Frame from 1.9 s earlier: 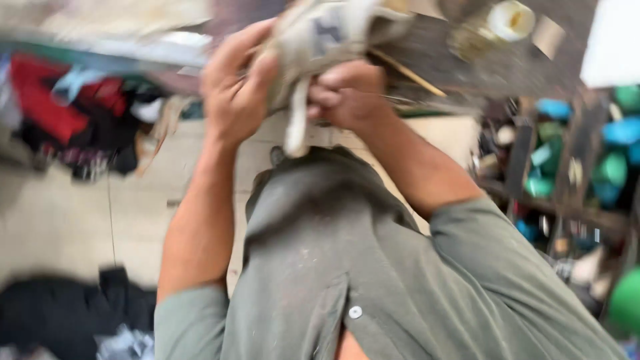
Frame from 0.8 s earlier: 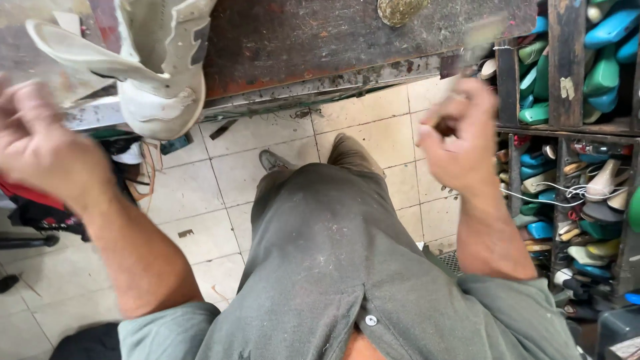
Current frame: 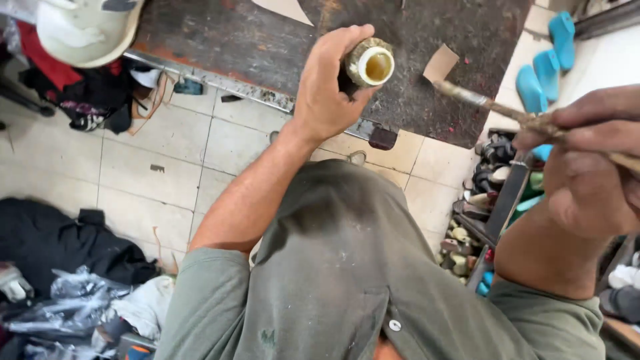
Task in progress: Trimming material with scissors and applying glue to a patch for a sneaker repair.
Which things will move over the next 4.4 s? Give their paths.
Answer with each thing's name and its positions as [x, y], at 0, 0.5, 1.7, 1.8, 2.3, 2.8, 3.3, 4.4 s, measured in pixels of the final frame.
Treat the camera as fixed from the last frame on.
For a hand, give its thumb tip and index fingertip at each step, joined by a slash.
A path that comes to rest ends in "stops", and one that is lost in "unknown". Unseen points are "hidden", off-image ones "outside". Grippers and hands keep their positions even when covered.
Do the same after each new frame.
wooden-handled glue brush: [545, 124] [425, 76] [561, 27] [567, 23] [552, 50] [557, 49] [558, 43] [577, 41]
left hand: [379, 78]/[359, 31] [387, 67]/[359, 22] [468, 128]/[445, 88] [469, 129]/[445, 87] [452, 135]/[439, 90] [448, 142]/[435, 94] [446, 141]/[432, 96] [449, 139]/[441, 90]
right hand: [567, 153]/[572, 138] [404, 62]/[391, 62] [488, 43]/[510, 37] [489, 41]/[510, 37] [481, 53]/[490, 59] [489, 48]/[503, 48] [478, 56]/[496, 53] [489, 62]/[515, 57]

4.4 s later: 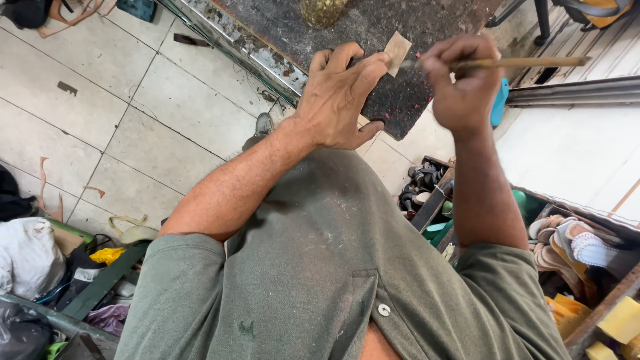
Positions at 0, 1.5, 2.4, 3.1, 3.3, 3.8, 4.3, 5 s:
wooden-handled glue brush: [497, 63] [496, 50] [424, 18] stops
small tan patch: [396, 53] [401, 53] [251, 43] [183, 46] [201, 68] [196, 120] [208, 121] [83, 7]
left hand: [378, 128]/[381, 72] [389, 123]/[384, 68] [228, 66]/[212, 75] [159, 54]/[152, 48] [179, 79]/[144, 64] [177, 132]/[165, 127] [184, 136]/[155, 123] [9, 21]/[0, 18]
right hand: [428, 60]/[448, 59] [428, 76]/[441, 70] [349, 114]/[353, 103] outside outside [310, 3]/outside outside [159, 47]/[168, 25]

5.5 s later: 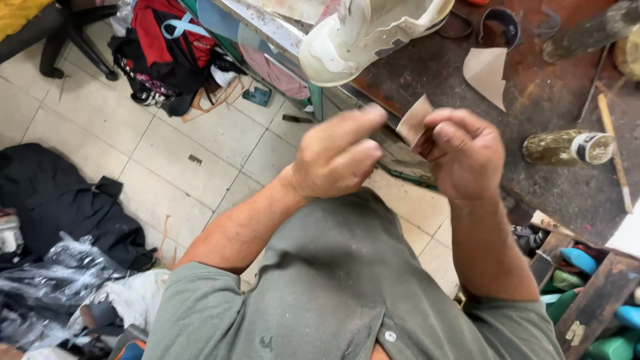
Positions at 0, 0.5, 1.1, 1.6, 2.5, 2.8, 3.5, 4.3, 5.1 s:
white New Balance sneaker: [368, 35] [368, 35] [368, 35] [357, 13] [380, 38] [373, 38] [373, 51] [376, 54] [380, 61]
small tan patch: [415, 120] [390, 57] [416, 25] [378, 41] hidden hidden hidden hidden hidden
left hand: [380, 157]/[380, 141] [376, 66]/[359, 36] [346, 23]/outside [351, 90]/[342, 84] [319, 128]/[323, 71] [314, 58]/[329, 37] [313, 55]/[329, 40] [313, 57]/[329, 42] [319, 60]/[333, 44]
right hand: [439, 132]/[431, 121] [420, 78]/[435, 64] [433, 12]/[429, 0] [396, 28]/[383, 37] [400, 41]/[374, 35] [409, 50]/[397, 40] [416, 70]/[393, 54] [417, 93]/[397, 54] [411, 103]/[396, 60]

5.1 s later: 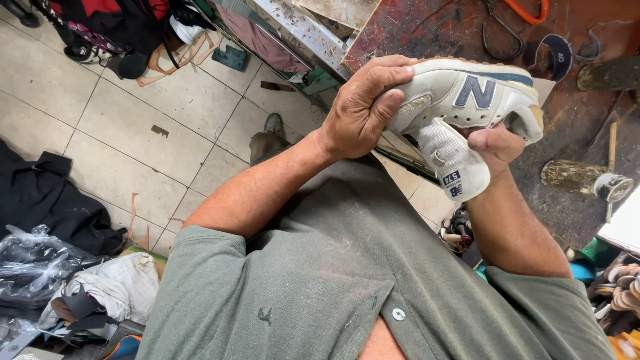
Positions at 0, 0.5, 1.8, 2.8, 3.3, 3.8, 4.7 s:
white New Balance sneaker: [462, 98] [464, 99] [472, 104] [465, 92] [462, 104] [446, 126] [322, 201]
left hand: [397, 95]/[412, 74] [397, 98]/[411, 75] [400, 96]/[415, 67] [389, 77]/[398, 61] outside/[406, 4] unknown
right hand: [475, 135]/[457, 79] [477, 136]/[458, 76] [473, 111]/[430, 92] [486, 110]/[455, 98] outside [482, 183]/[472, 76] [333, 242]/[346, 175]

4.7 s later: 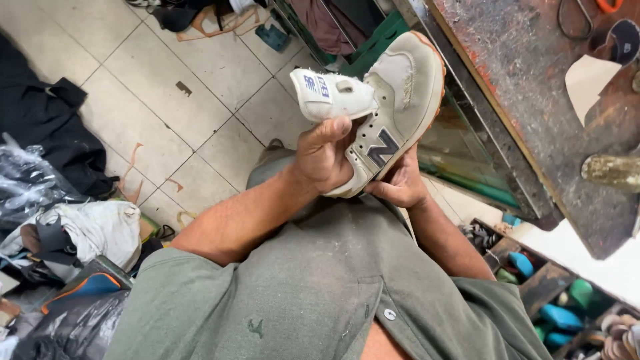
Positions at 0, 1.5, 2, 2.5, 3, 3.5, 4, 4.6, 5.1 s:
white New Balance sneaker: [385, 120] [405, 249] [422, 251] [425, 245] [435, 226] [401, 179] [426, 166] [432, 207] [445, 231]
left hand: [346, 119]/[374, 89] [371, 234]/[396, 215] [381, 233]/[409, 217] [387, 224]/[408, 208] [400, 288]/[402, 221] [382, 171]/[398, 146] [345, 63]/[399, 36] [359, 80]/[418, 48] [383, 144]/[428, 64]
right hand: [366, 192]/[399, 121] [453, 242]/[460, 218] [468, 248]/[473, 223] [474, 239]/[478, 214] [489, 208]/[497, 195] [472, 124]/[475, 123] [493, 197]/[509, 137] [555, 209]/[606, 190] [469, 243]/[557, 137]

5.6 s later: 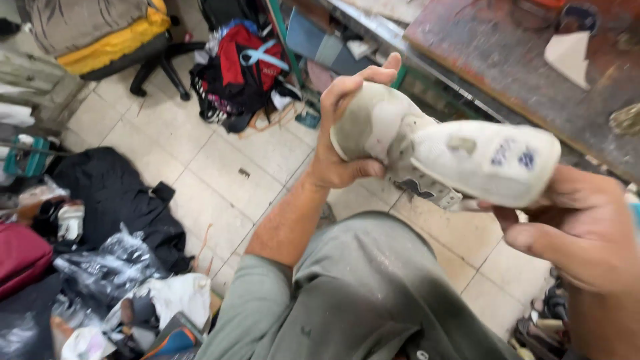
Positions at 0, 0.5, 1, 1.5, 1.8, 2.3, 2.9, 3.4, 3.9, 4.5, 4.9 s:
white New Balance sneaker: [420, 155] [427, 195] [433, 193] [451, 195] [448, 198] [451, 202] [452, 201] [460, 189] [459, 188] [453, 186] [451, 184]
left hand: [377, 173]/[360, 85] [392, 221]/[401, 211] [387, 263]/[417, 184] [414, 191]/[428, 177] [416, 189]/[426, 178] [419, 191]/[427, 181] [420, 190]/[427, 181] [418, 184]/[426, 176] [409, 178]/[421, 173] [407, 168]/[417, 165] [426, 184]/[419, 166]
right hand: [505, 234]/[499, 181] [437, 243]/[425, 204] [482, 226]/[449, 203] [476, 224]/[450, 206] [474, 230]/[450, 209] [473, 229]/[451, 204] [462, 229]/[442, 200] [450, 215]/[425, 169] [452, 220]/[432, 165] [448, 206]/[429, 165] [444, 211]/[421, 172]

